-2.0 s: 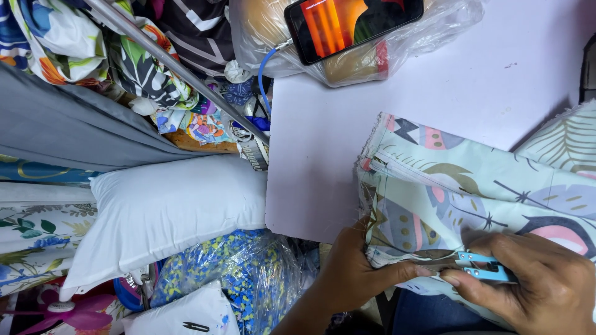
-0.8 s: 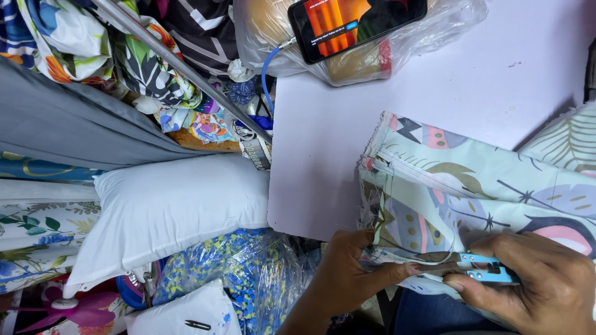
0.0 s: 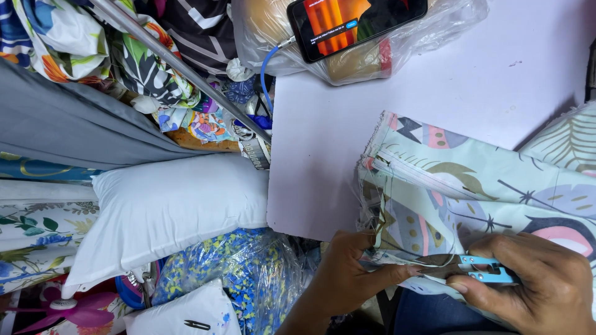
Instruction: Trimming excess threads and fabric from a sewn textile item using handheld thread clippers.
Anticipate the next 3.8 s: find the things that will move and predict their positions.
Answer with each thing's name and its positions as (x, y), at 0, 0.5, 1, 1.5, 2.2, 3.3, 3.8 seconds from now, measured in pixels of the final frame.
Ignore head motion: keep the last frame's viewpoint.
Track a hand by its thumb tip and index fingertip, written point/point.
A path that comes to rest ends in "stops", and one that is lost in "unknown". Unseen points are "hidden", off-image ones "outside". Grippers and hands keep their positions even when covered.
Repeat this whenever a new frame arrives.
left hand: (414, 269)/(415, 252) (414, 268)/(416, 251) (417, 270)/(417, 249) (414, 268)/(416, 249) (419, 272)/(421, 251) (425, 270)/(428, 250) (434, 271)/(432, 252)
right hand: (453, 280)/(467, 253) (452, 282)/(470, 253) (451, 276)/(475, 258) (456, 282)/(470, 243) (449, 279)/(475, 255) (439, 274)/(471, 257) (450, 267)/(467, 256)

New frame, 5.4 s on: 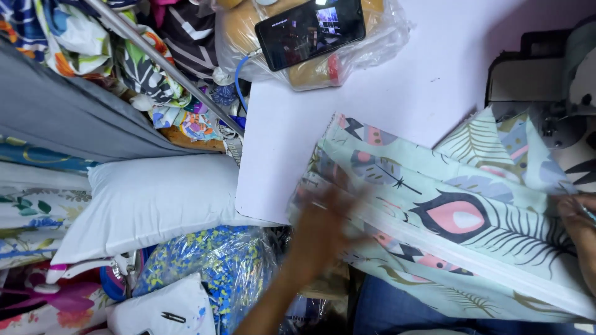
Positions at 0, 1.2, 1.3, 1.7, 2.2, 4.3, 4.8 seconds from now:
mint feather-print zippered fabric cover: (452, 221) (446, 231) (445, 231) (442, 228) (440, 229) (467, 285) (498, 267)
blue-handled thread clippers: (581, 207) (575, 223) (576, 223) (570, 228) (562, 226) hidden outside
left hand: (374, 239)/(368, 183) (349, 161)/(360, 149) (365, 161)/(348, 121) (379, 200)/(382, 212) (366, 203)/(373, 216) (384, 254)/(385, 241) (327, 284)/(291, 183)
right hand: (569, 205)/(557, 198) (554, 215)/(547, 204) (554, 212)/(551, 203) (545, 214)/(551, 207) (541, 219)/(546, 209) outside outside

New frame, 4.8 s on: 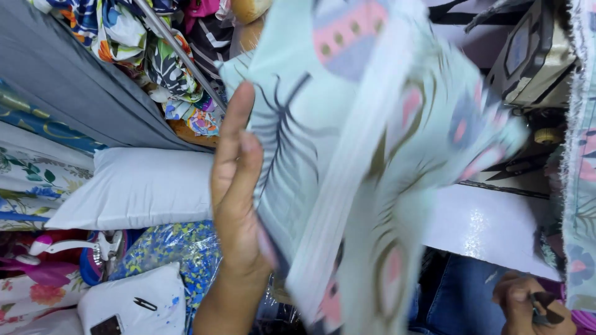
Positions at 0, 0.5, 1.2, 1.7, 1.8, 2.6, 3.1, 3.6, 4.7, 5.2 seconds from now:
mint feather-print zippered fabric cover: (363, 158) (390, 191) (383, 175) (386, 164) (388, 163) (394, 162) (398, 158) (398, 155) (403, 163) (404, 164)
blue-handled thread clippers: (542, 309) (562, 281) (476, 131) (427, 173) (425, 163) (455, 258) (448, 268) (444, 270) (482, 294) (471, 297)
left hand: (255, 141)/(248, 97) (331, 209)/(325, 174) (345, 196)/(312, 156) (390, 208)/(382, 172) (393, 197)/(381, 160) (398, 219)/(411, 204) (400, 196)/(400, 211) (406, 187)/(413, 196) (418, 214)/(416, 228) (437, 226)/(436, 236)
right hand: (521, 279)/(499, 307) (533, 257)/(504, 265) (475, 140)/(481, 126) (405, 170)/(418, 192) (405, 157)/(417, 177) (454, 262)/(459, 271) (441, 275)/(463, 282) (435, 273)/(456, 283) (474, 298)/(487, 299) (463, 302)/(479, 305)

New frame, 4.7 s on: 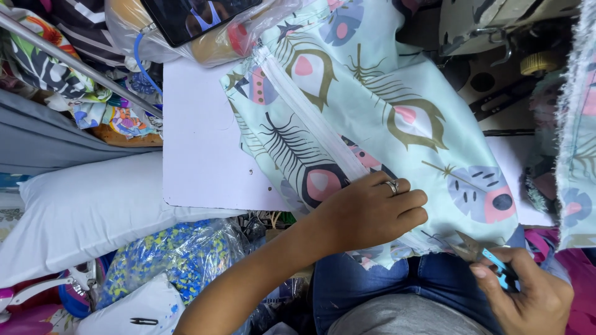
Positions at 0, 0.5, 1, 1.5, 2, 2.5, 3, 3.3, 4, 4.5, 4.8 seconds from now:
mint feather-print zippered fabric cover: (372, 135) (374, 136) (371, 138) (373, 142) (366, 153) (370, 160) (371, 162) stops
blue-handled thread clippers: (486, 258) (474, 263) (535, 287) (562, 296) (572, 313) outside (517, 315) (499, 317) (495, 317) (494, 322) (496, 325)
left hand: (403, 196)/(404, 215) (428, 208)/(429, 222) (448, 219)/(448, 223) (481, 250)/(493, 248) (485, 271)/(463, 178) (392, 305)/(382, 256) (458, 303)/(438, 260) (455, 309)/(429, 280) (452, 310)/(422, 284) (455, 307)/(427, 280) (451, 305)/(434, 272)
right hand: (479, 265)/(492, 262) (468, 272)/(484, 269) (524, 292)/(515, 282) (485, 275)/(526, 302) (489, 300)/(514, 305) (502, 330)/(500, 303) (512, 323)/(520, 328) (486, 324)/(520, 327) (480, 318)/(520, 331) (482, 321)/(502, 334) (483, 325)/outside

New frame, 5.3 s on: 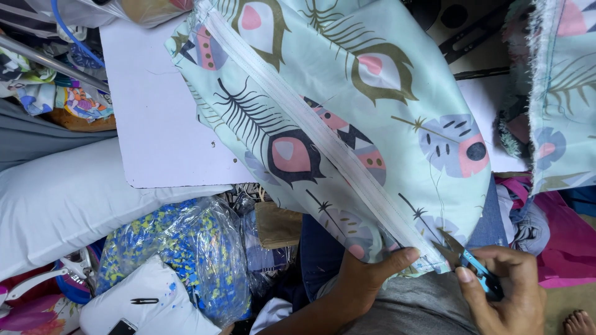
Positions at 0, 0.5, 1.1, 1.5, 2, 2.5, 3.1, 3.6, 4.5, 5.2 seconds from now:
blue-handled thread clippers: (468, 262) (457, 264) (453, 261) (455, 261) stops
left hand: (415, 253)/(399, 247) (416, 250)/(399, 246) (414, 243)/(396, 247) (414, 245)/(403, 225) (415, 245)/(407, 226) (414, 246)/(406, 231) (419, 243)/(411, 225) (419, 241)/(411, 224) (420, 243)/(411, 234) (421, 244)/(417, 234)
right hand: (462, 270)/(480, 255) (443, 267)/(462, 256) (445, 268)/(455, 253) (445, 270)/(462, 250) (445, 269)/(461, 254) (442, 270)/(462, 253) (447, 267)/(460, 257) (452, 263)/(463, 263) (450, 267)/(466, 261) (448, 270)/(463, 261)

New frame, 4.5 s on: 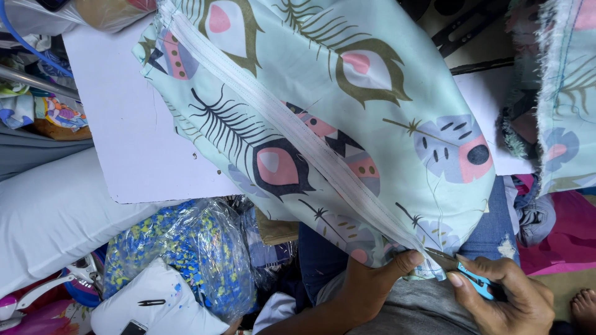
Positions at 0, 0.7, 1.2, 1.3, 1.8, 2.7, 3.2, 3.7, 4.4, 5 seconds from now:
blue-handled thread clippers: (460, 272) (458, 271) (459, 269) (458, 269) (459, 269) (442, 250) (441, 248) (443, 250) (435, 244) (435, 245)
left hand: (417, 253)/(408, 241) (418, 255)/(414, 242) (419, 256)/(411, 247) (419, 256)/(415, 247) (421, 258)/(414, 253) (393, 234)/(381, 214) (394, 232)/(379, 205) (393, 231)/(379, 202) (397, 231)/(388, 235) (381, 219)/(374, 192)
right hand: (451, 274)/(468, 267) (448, 277)/(464, 267) (450, 273)/(465, 266) (447, 275)/(464, 266) (449, 269)/(463, 265) (428, 259)/(451, 243) (429, 255)/(443, 242) (434, 250)/(448, 247) (423, 244)/(441, 243) (422, 249)/(440, 239)

